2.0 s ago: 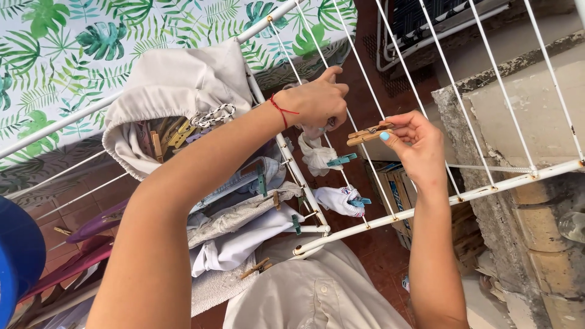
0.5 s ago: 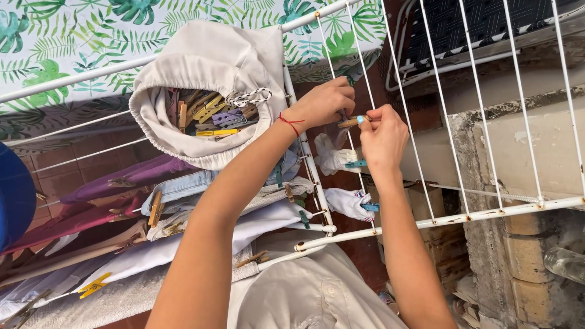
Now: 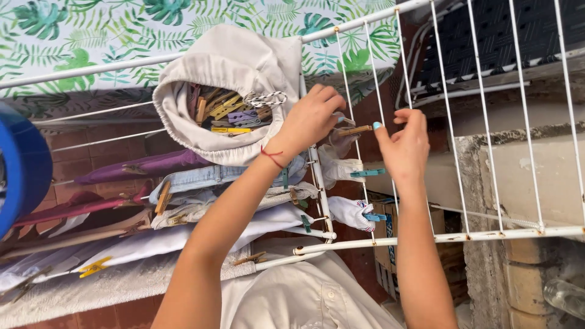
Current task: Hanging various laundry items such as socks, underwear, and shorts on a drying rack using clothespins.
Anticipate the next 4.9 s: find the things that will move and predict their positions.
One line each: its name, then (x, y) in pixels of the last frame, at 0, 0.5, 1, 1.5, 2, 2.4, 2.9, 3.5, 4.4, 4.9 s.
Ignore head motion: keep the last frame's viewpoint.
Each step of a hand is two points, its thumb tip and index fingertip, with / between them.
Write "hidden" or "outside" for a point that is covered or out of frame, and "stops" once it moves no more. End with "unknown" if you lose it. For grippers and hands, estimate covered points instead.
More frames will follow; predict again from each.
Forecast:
gray Tommy Hilfiger underwear: hidden outside outside outside outside (243, 231) (305, 228) (196, 223) outside (321, 145)
orange clothespin: hidden hidden hidden hidden hidden hidden hidden hidden (167, 130) (379, 96)
left hand: (335, 117)/(337, 111) (129, 202)/(131, 201) outside outside outside (66, 246)/(82, 242) (158, 250)/(197, 229) (97, 292)/(112, 273) (22, 168)/(33, 164) (353, 116)/(333, 63)
right hand: (377, 128)/(393, 118) (160, 171)/(156, 168) outside outside (182, 216)/(203, 201) (386, 208)/(377, 201) (436, 160)/(438, 159) (275, 143)/(275, 147) (209, 108)/(211, 106) (336, 87)/(348, 97)

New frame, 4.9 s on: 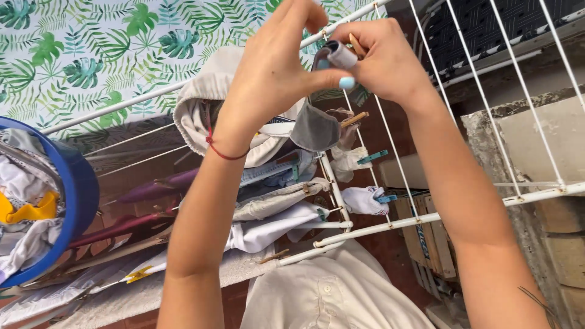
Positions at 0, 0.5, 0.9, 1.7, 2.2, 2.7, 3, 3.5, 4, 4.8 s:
gray Tommy Hilfiger underwear: (320, 105) (354, 60) (339, 66) (335, 92) (337, 88) (329, 92) stops
orange clothespin: (356, 46) (383, 38) (358, 53) (360, 70) (350, 72) (341, 73) stops
white JUST DO IT underwear: outside outside outside outside outside outside outside outside (107, 186) (345, 210)
left hand: (348, 81)/(320, 36) (321, 79)/(328, 63) (330, 81)/(336, 63) (336, 80)/(348, 82) (324, 79)/(340, 65) (114, 167)/(112, 154) outside outside (53, 222)/(61, 223) (277, 225)/(298, 222)
right hand: (330, 61)/(342, 67) (372, 49)/(367, 38) (348, 62)/(346, 51) (362, 57)/(360, 53) (347, 71)/(350, 63) (138, 147)/(125, 147) outside outside (102, 140)/(114, 135) (419, 229)/(400, 211)

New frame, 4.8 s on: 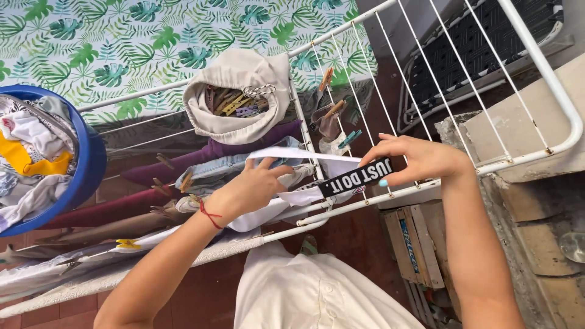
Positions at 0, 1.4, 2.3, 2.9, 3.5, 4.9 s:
white JUST DO IT underwear: (324, 178) (260, 139) (252, 147) (288, 39) (311, 73) hidden
yellow clothespin: hidden hidden hidden (349, 29) (371, 49) hidden
left hand: (262, 188)/(282, 190) (204, 161)/(209, 151) (231, 152)/(230, 140) (299, 0)/outside (310, 63)/(314, 56) (225, 113)/(229, 108)
right hand: (385, 182)/(370, 169) (308, 103)/(305, 98) (257, 106)/(255, 102) (359, 34)/(369, 29) (379, 53)/(387, 41) (266, 40)/(269, 28)

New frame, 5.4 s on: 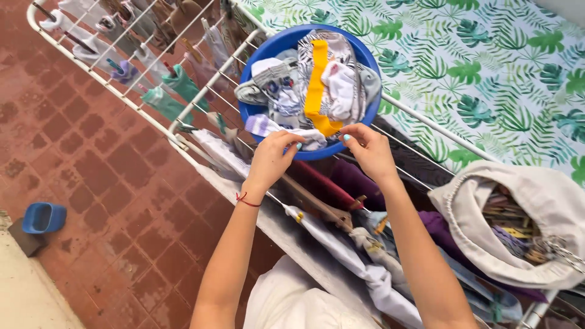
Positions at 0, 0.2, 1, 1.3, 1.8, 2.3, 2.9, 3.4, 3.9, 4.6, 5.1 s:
white sock with pink motif: (341, 89) (339, 84) (417, 224) (486, 291) outside (523, 320) (542, 265) outside outside outside outside
left hand: (298, 148)/(304, 143) (270, 129)/(276, 125) (423, 195)/(422, 191) (471, 244)/(471, 201) (490, 279)/(511, 271) (495, 275)/(523, 255) (500, 225)/(515, 226) outside outside outside outside
right hand: (350, 138)/(345, 130) (336, 115)/(342, 97) (433, 247)/(439, 220) outside outside outside (513, 258)/(522, 252) outside outside outside outside

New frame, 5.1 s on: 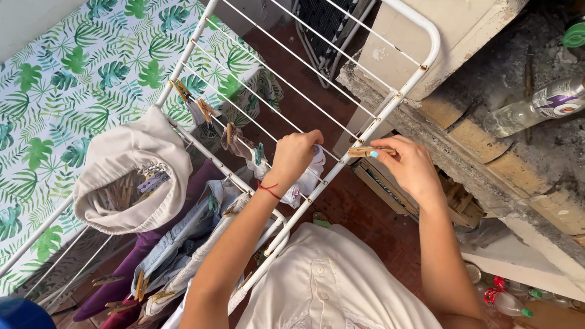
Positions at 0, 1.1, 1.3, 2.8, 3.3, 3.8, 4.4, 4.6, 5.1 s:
white sock with pink motif: (309, 174) (324, 159) (317, 164) hidden hidden (319, 155) stops
brown wooden clothespin: (369, 152) (335, 132) (330, 144) hidden hidden (321, 149) stops
white sock with gray and blue stripes: hidden hidden hidden outside outside (90, 243) (212, 173) (205, 176) (197, 193)
left hand: (309, 149)/(316, 146) (311, 146)/(322, 145) (307, 145)/(321, 140) outside outside (126, 278)/(96, 268) (234, 198)/(222, 185) (207, 198)/(213, 182) (202, 241)/(177, 218)
right hand: (374, 154)/(372, 146) (326, 138)/(340, 129) (325, 143)/(337, 133) outside outside (123, 211)/(124, 200) (228, 165)/(213, 151) (220, 167)/(206, 150) (195, 180)/(196, 170)

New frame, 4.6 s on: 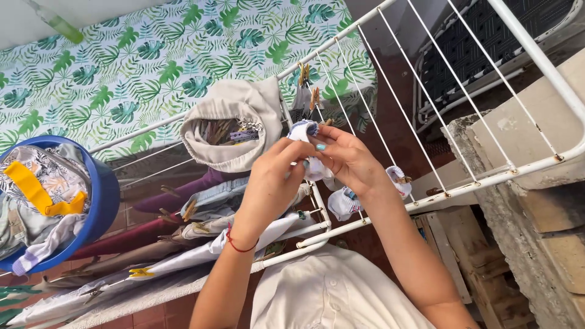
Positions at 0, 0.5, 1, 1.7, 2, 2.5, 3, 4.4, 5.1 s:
white sock with gray and blue stripes: (309, 148) (286, 160) (267, 174) (234, 187) (206, 185) (207, 194) (171, 181) (390, 142) (376, 152)
dark gray clothespin: hidden hidden hidden hidden hidden hidden hidden (432, 196) (403, 154)
left hand: (300, 166)/(316, 155) (271, 199)/(264, 170) (264, 181)/(252, 180) (217, 177)/(222, 178) (140, 201)/(147, 198) (139, 219)/(147, 202) (155, 174)/(169, 169) (350, 128)/(360, 140) (351, 129)/(367, 143)
right hand: (318, 147)/(312, 129) (287, 148)/(291, 141) (278, 165)/(287, 148) (263, 189)/(255, 160) (264, 187)/(260, 166) (272, 178)/(266, 159) (269, 141)/(269, 137) (440, 204)/(444, 187) (411, 158)/(408, 146)

